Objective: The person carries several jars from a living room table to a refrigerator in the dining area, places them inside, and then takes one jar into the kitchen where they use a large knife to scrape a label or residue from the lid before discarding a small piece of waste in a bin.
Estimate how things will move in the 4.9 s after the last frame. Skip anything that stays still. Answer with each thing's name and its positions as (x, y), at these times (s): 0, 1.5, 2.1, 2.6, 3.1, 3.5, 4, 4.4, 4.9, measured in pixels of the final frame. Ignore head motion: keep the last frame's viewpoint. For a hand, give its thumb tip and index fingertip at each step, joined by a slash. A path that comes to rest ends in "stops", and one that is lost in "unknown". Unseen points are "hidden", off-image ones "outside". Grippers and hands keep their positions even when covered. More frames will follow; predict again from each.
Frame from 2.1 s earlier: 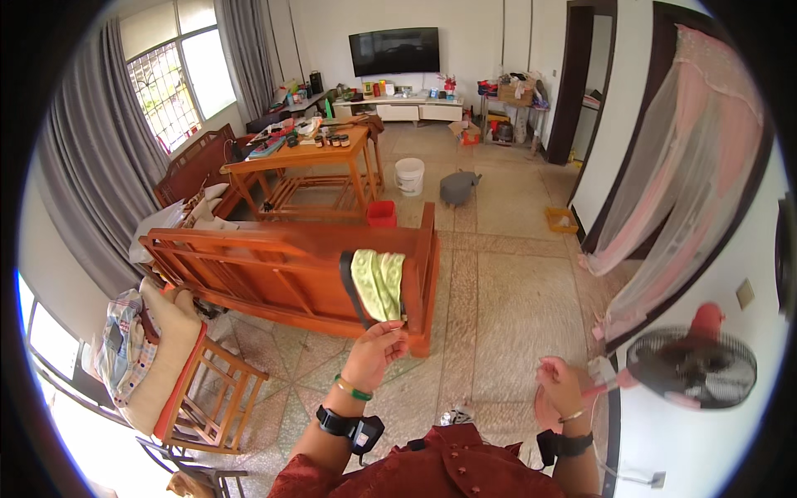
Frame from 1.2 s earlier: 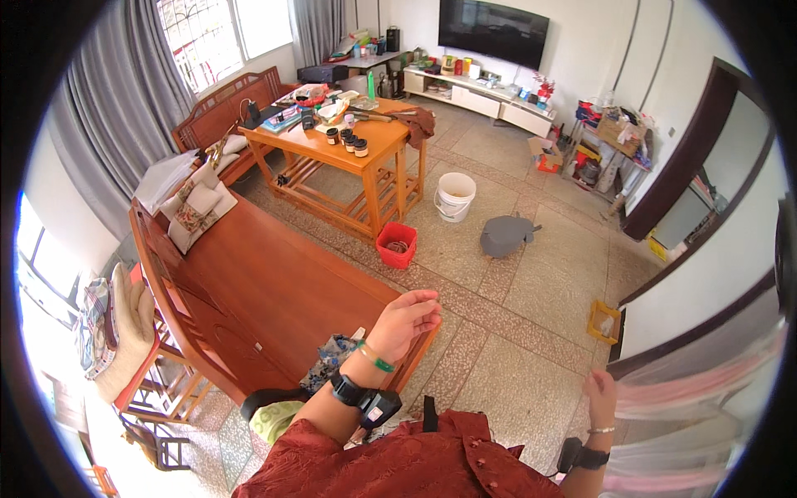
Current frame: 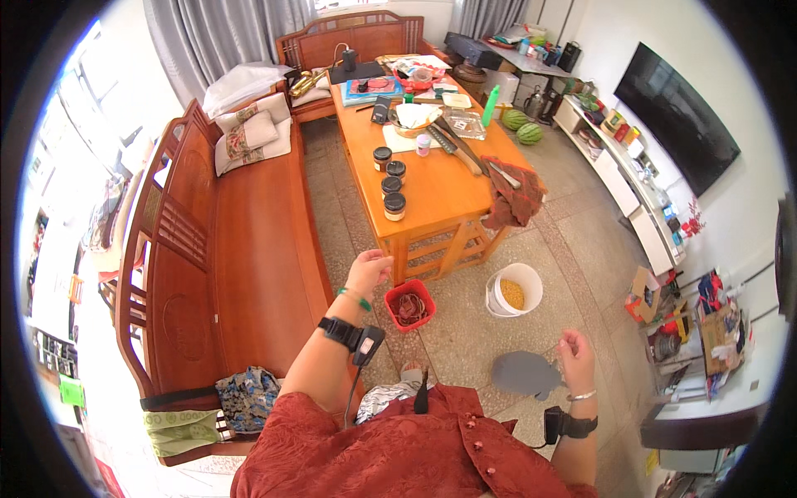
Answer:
black-lidded glass jar: (391, 188) (390, 190) (395, 190) (400, 188) (401, 191) (381, 227) outside outside outside
black-lidded glass jar: (396, 171) (395, 173) (409, 169) (417, 171) (427, 174) (437, 177) (414, 388) outside outside
black-lidded glass jar: (382, 158) (382, 158) (382, 158) (379, 158) (381, 162) (401, 170) (365, 421) outside outside
left hand: (391, 257)/(384, 254) (401, 218)/(377, 201) (410, 215)/(391, 196) (416, 210)/(389, 201) (416, 206)/(391, 198) (395, 247)/(363, 243) (381, 477)/outside outside outside
right hand: (562, 345)/(563, 336) (394, 184)/(394, 171) (403, 181)/(406, 174) (387, 175)/(369, 165) (397, 172)/(387, 165) (425, 183)/(410, 170) (393, 384)/(352, 372) outside outside

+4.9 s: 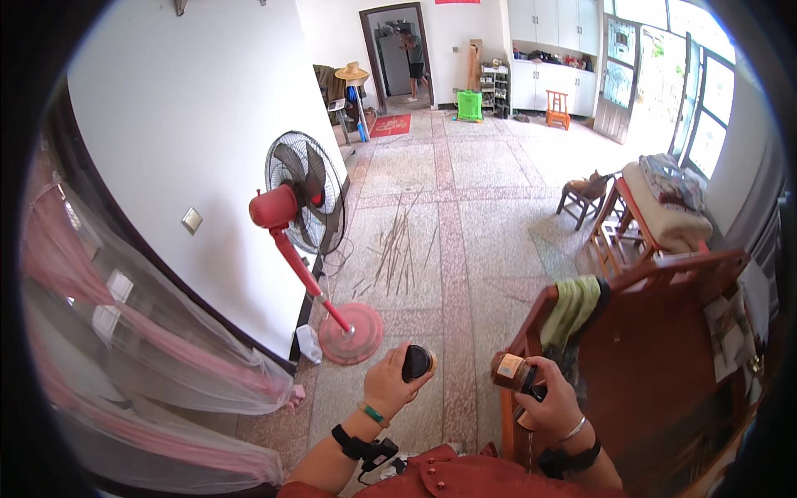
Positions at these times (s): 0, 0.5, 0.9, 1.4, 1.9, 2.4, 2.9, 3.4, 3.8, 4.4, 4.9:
black-lidded glass jar: hidden hidden hidden (405, 153) (417, 122) (404, 106) (403, 90) (395, 81) (390, 78) (390, 73) (390, 70)
black-lidded glass jar: (418, 362) (432, 237) (449, 178) (407, 144) (419, 115) (403, 102) (404, 86) (394, 79) (390, 76) (390, 72) (391, 68)
black-lidded glass jar: (530, 412) (516, 293) (520, 214) (478, 140) (476, 109) (446, 89) (447, 81) (425, 71) (420, 69) (414, 65) (408, 62)
black-lidded glass jar: (513, 372) (505, 252) (516, 184) (469, 124) (469, 98) (439, 82) (442, 74) (420, 67) (416, 65) (411, 62) (405, 59)
left hand: (429, 375)/(406, 344) (443, 244)/(429, 222) (454, 181)/(442, 168) (413, 149)/(401, 139) (423, 118)/(415, 112) (408, 104)/(399, 99) (407, 88)/(401, 84) (396, 80)/(390, 77) (393, 77)/(388, 74) (392, 73)/(387, 70) (392, 69)/(389, 67)
right hand: (519, 399)/(532, 365) (512, 282)/(527, 259) (522, 201)/(533, 188) (476, 137)/(480, 126) (475, 107)/(478, 98) (445, 88)/(446, 81) (447, 79)/(448, 75) (424, 71)/(424, 67) (420, 69)/(420, 65) (413, 65)/(413, 62) (408, 62)/(409, 59)

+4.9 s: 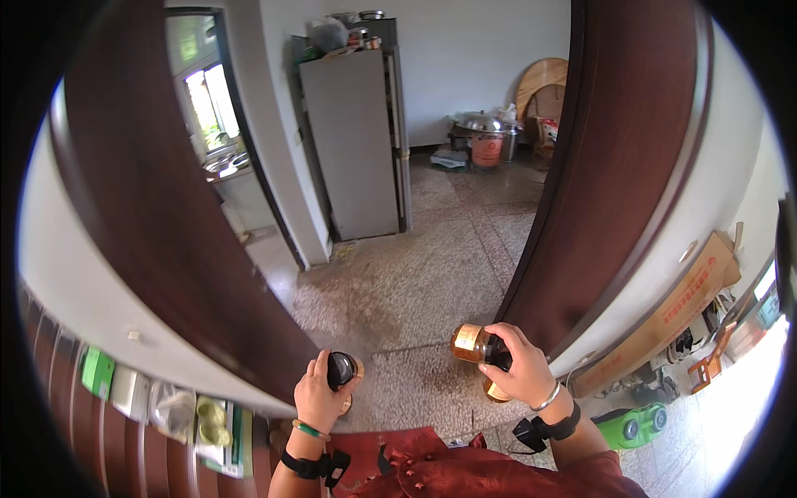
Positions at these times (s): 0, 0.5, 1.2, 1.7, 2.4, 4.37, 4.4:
black-lidded glass jar: (345, 403) (362, 253) (418, 161) (461, 137) (485, 115) hidden hidden
black-lidded glass jar: (344, 370) (369, 223) (426, 146) (467, 126) (491, 108) (557, 138) (557, 138)
black-lidded glass jar: (498, 386) (468, 236) (492, 165) (521, 143) (525, 122) hidden hidden
black-lidded glass jar: (474, 344) (455, 200) (490, 141) (520, 126) (526, 110) (562, 135) (562, 135)
left hand: (357, 379)/(327, 352) (373, 243)/(357, 220) (430, 158)/(424, 147) (467, 137)/(463, 128) (492, 116)/(490, 110) (556, 145)/(557, 142) (556, 145)/(557, 142)
right hand: (487, 365)/(494, 330) (461, 231)/(469, 207) (500, 167)/(509, 155) (525, 146)/(533, 137) (528, 125)/(535, 120) (560, 145)/(564, 144) (560, 145)/(564, 143)

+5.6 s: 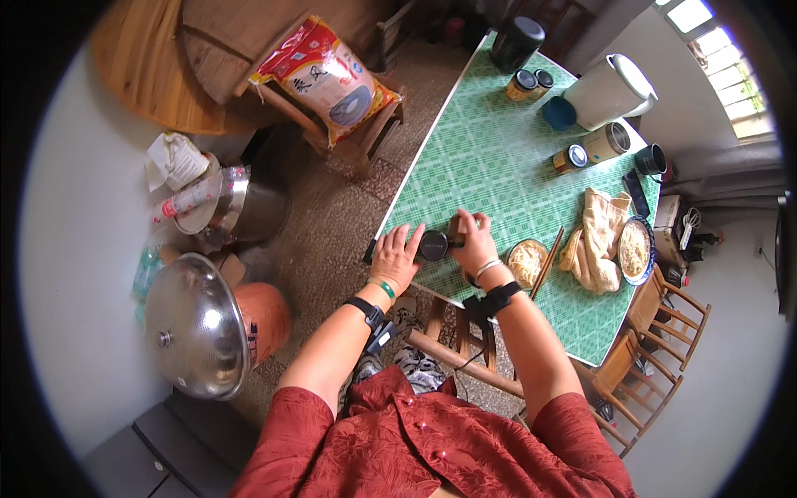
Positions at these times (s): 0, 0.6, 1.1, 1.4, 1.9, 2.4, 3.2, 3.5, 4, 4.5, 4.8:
dark gray refrigerator door: (130, 495) (130, 495) (130, 495) (130, 495) (130, 495) (130, 495) (115, 465) (87, 432) (70, 410) (98, 429) (98, 429)
left hand: (419, 261)/(423, 220) (377, 256)/(343, 218) (234, 405)/(228, 408) (242, 473)/(231, 476) outside outside outside outside (186, 482)/(187, 486) (178, 478)/(176, 478) (170, 455)/(164, 450)
right hand: (455, 247)/(466, 207) (490, 209)/(491, 202) (317, 342)/(315, 339) (224, 411)/(216, 404) (184, 455)/(181, 446) (161, 457)/(166, 456) (157, 436)/(169, 443) (148, 405)/(151, 403) (105, 363)/(109, 361) (112, 394)/(114, 383) (147, 404)/(149, 386)

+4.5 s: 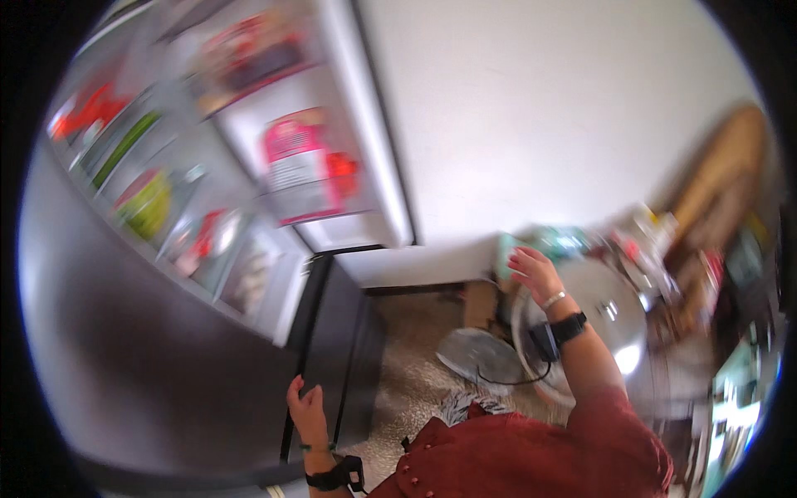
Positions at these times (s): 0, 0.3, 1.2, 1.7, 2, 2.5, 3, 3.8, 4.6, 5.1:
black-lidded glass jar: (719, 400) (719, 400) (719, 400) (719, 400) (719, 400) (719, 400) (718, 396) (622, 445) outside (270, 431)
black-lidded glass jar: (725, 404) (725, 404) (725, 404) (725, 404) (725, 404) (720, 407) (730, 403) (657, 425) (462, 407) (324, 250)
left hand: (323, 384)/(305, 374) (405, 371)/(392, 352) (661, 380)/(658, 359) (690, 364)/(692, 346) (701, 380)/(705, 364) (702, 412)/(709, 394) (709, 407)/(713, 390) (617, 445)/(601, 433) (378, 489)/(329, 484) (298, 429)/(264, 411)
right hand: (523, 244)/(518, 243) (634, 337)/(635, 330) (716, 400)/(717, 397) (715, 450)/(716, 452) (715, 436)/(722, 434) (711, 412)/(714, 400) (721, 412)/(729, 405) (643, 435)/(649, 403) (455, 402)/(450, 362) (339, 249)/(343, 197)

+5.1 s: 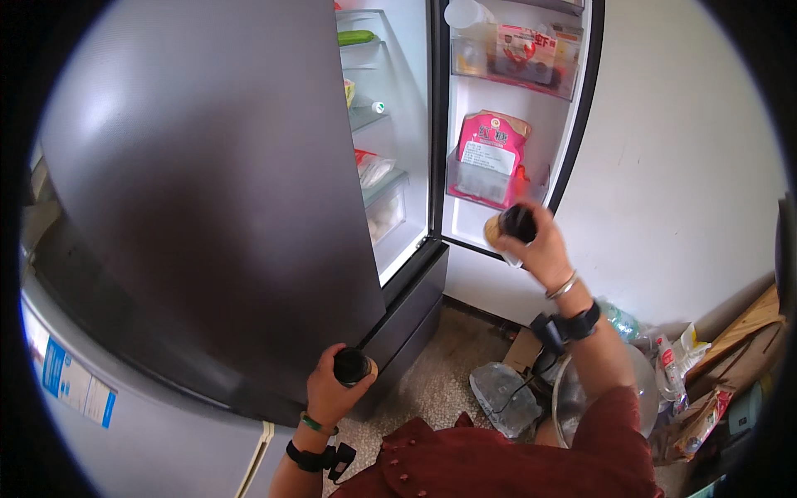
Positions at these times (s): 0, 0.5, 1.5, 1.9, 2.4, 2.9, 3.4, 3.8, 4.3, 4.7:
black-lidded glass jar: (354, 367) (381, 303) (385, 276) (384, 274) (395, 265) (389, 188) (380, 170) (388, 170) stops
black-lidded glass jar: (511, 228) (401, 189) (337, 164) (356, 163) (367, 162) stops
red and white plastic packet: (372, 167) (372, 167) (332, 166) (344, 161) (344, 161) (344, 161) (344, 161) (344, 161) (344, 161) hidden
left hand: (373, 377)/(345, 347) (397, 326)/(374, 293) (402, 302)/(374, 276) (401, 299)/(375, 274) (413, 280)/(384, 259) (419, 270)/(396, 243) (405, 283)/(395, 266) (412, 279)/(405, 265) (467, 328)/(475, 307) (567, 400)/(585, 382)
right hand: (506, 234)/(525, 198) (392, 198)/(402, 174) (332, 172)/(338, 156) (348, 174)/(361, 154) (416, 264)/(390, 251) (381, 200)/(393, 180) (374, 183)/(390, 164) (385, 214)/(392, 192) (527, 322)/(531, 313) (614, 430)/(627, 423)

